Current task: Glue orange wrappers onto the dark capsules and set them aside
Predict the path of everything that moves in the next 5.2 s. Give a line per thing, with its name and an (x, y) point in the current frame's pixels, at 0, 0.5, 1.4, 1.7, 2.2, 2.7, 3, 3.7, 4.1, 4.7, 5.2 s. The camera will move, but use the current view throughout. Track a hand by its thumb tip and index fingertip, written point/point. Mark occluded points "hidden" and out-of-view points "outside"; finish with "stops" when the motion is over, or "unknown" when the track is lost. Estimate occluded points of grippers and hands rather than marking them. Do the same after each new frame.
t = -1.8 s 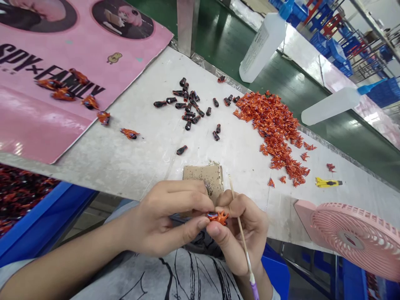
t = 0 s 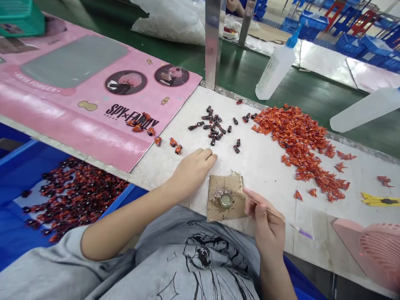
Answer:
wooden glue stick with purple band: (281, 219) (261, 209) (263, 216) (262, 222) (261, 208) (268, 213) (264, 214) (267, 214) (267, 214) (269, 215) (322, 230)
dark capsule: (206, 164) (204, 169) (216, 197) (216, 198) (216, 194) (220, 200) (219, 200) (221, 204) (221, 204) (221, 205) (219, 201)
left hand: (207, 162)/(214, 163) (204, 170)/(213, 171) (224, 201)/(220, 192) (224, 199)/(220, 190) (222, 193)/(218, 187) (226, 200)/(224, 192) (225, 199)/(223, 192) (226, 204)/(225, 196) (227, 203)/(225, 198) (228, 203)/(226, 198) (224, 196)/(223, 193)
right hand: (258, 199)/(242, 193) (235, 198)/(228, 209) (237, 203)/(224, 206) (235, 207)/(221, 208) (234, 197)/(228, 206) (246, 203)/(231, 206) (240, 204)/(227, 209) (244, 203)/(229, 205) (245, 204)/(229, 204) (245, 203)/(229, 205) (310, 201)/(298, 205)

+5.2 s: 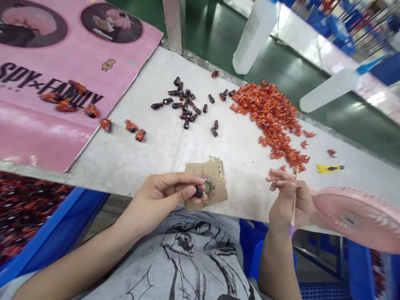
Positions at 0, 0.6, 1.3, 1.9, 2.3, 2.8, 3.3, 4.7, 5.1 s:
wooden glue stick with purple band: (294, 203) (299, 195) hidden hidden hidden hidden hidden (261, 185) (264, 201)
dark capsule: (198, 192) (205, 174) hidden hidden hidden hidden hidden (162, 142) hidden
left hand: (204, 186)/(203, 182) (212, 164)/(207, 167) unknown
right hand: (286, 179)/(275, 183) (284, 170)/(282, 167) unknown

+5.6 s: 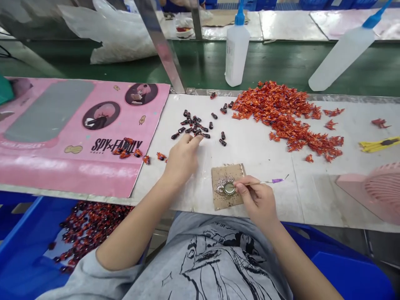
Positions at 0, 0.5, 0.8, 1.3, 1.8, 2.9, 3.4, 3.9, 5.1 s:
wooden glue stick with purple band: (259, 183) (259, 174) (271, 182) (271, 192) (244, 185) (247, 183) (264, 183) (315, 195) (256, 201)
dark capsule: (200, 152) (205, 175) (218, 189) (217, 190) (215, 186) (213, 189) (217, 193) (215, 190) (217, 182)
left hand: (193, 146)/(203, 141) (211, 175)/(205, 167) (225, 190)/(217, 181) (225, 190)/(217, 182) (220, 188)/(213, 180) (220, 190)/(213, 181) (222, 192)/(218, 185) (221, 191)/(215, 183) (222, 180)/(217, 173)
right hand: (238, 182)/(233, 190) (239, 177)/(235, 185) (238, 180)/(232, 188) (231, 188)/(221, 197) (233, 186)/(229, 195) (233, 184)/(229, 195) (227, 183)/(219, 195) (281, 174)/(264, 175) (237, 186)/(232, 181)

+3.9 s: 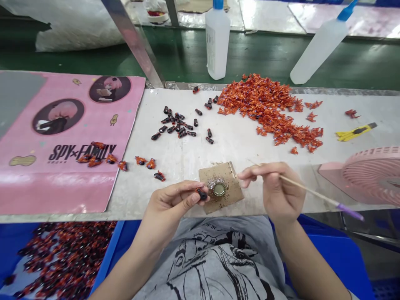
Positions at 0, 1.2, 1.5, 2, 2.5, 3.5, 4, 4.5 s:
wooden glue stick with purple band: (306, 190) (247, 202) (243, 201) (185, 239) hidden (236, 228) (223, 230) (233, 184)
dark capsule: (202, 194) (206, 186) (179, 171) (51, 193) hidden (178, 219) (185, 199) (194, 184)
orange wrapper: hidden (164, 253) (164, 253) hidden hidden (204, 193) (197, 194) (203, 181)
left hand: (210, 195)/(202, 185) (210, 183)/(204, 176) (186, 169)/(177, 164) (70, 186)/(52, 181) unknown
right hand: (271, 171)/(254, 173) (227, 186)/(220, 184) (224, 187)/(218, 181) (171, 237)/(177, 243) unknown

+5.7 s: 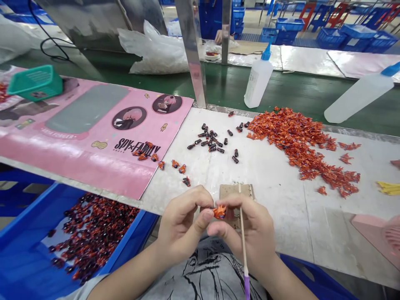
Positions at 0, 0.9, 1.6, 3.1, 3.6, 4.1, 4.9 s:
wooden glue stick with purple band: (243, 240) (244, 231) (262, 212) (270, 204) (264, 217) (275, 219) (271, 215)
dark capsule: (219, 215) (221, 207) (163, 166) (169, 168) stops
orange wrapper: (219, 211) (215, 206) hidden (166, 166) stops
dark capsule: (191, 146) (191, 146) (191, 146) (211, 206) (216, 213) (219, 218) (224, 220)
left hand: (214, 208)/(215, 218) (218, 194)/(217, 210) (170, 164)/(170, 170) (216, 209)/(211, 198) (222, 217)/(215, 204) (225, 219)/(219, 207) (229, 222)/(225, 210)
right hand: (201, 223)/(216, 211) (210, 214)/(220, 195) (244, 189)/(243, 172) (244, 197)/(244, 212) (234, 209)/(229, 222) (240, 214)/(231, 220) (241, 210)/(234, 218)

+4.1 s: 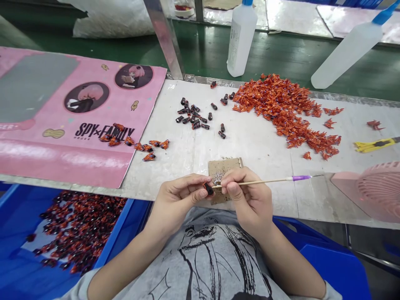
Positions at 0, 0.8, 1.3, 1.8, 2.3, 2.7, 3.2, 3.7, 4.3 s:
wooden glue stick with purple band: (266, 181) (262, 178) (316, 173) (262, 120) (269, 116) (255, 203) (243, 205) (236, 211) (230, 209)
dark capsule: (209, 189) (215, 191) (207, 189) (207, 191) (205, 187) (210, 199) (199, 185) (206, 187) (205, 188)
orange wrapper: hidden hidden hidden hidden hidden hidden (224, 183) (213, 188) (211, 187)
left hand: (214, 189)/(208, 179) (220, 192)/(215, 181) (212, 190)/(208, 181) (210, 191)/(205, 182) (207, 187)/(206, 181) (216, 198)/(219, 192) (203, 182)/(205, 177) (218, 189)/(214, 180) (215, 189)/(213, 181)
right hand: (228, 180)/(221, 189) (230, 176)/(224, 187) (303, 145)/(282, 151) (262, 114)/(255, 119) (261, 118)/(261, 122) (232, 188)/(227, 192) (230, 186)/(220, 184) (211, 196)/(209, 189) (213, 193)/(203, 182)

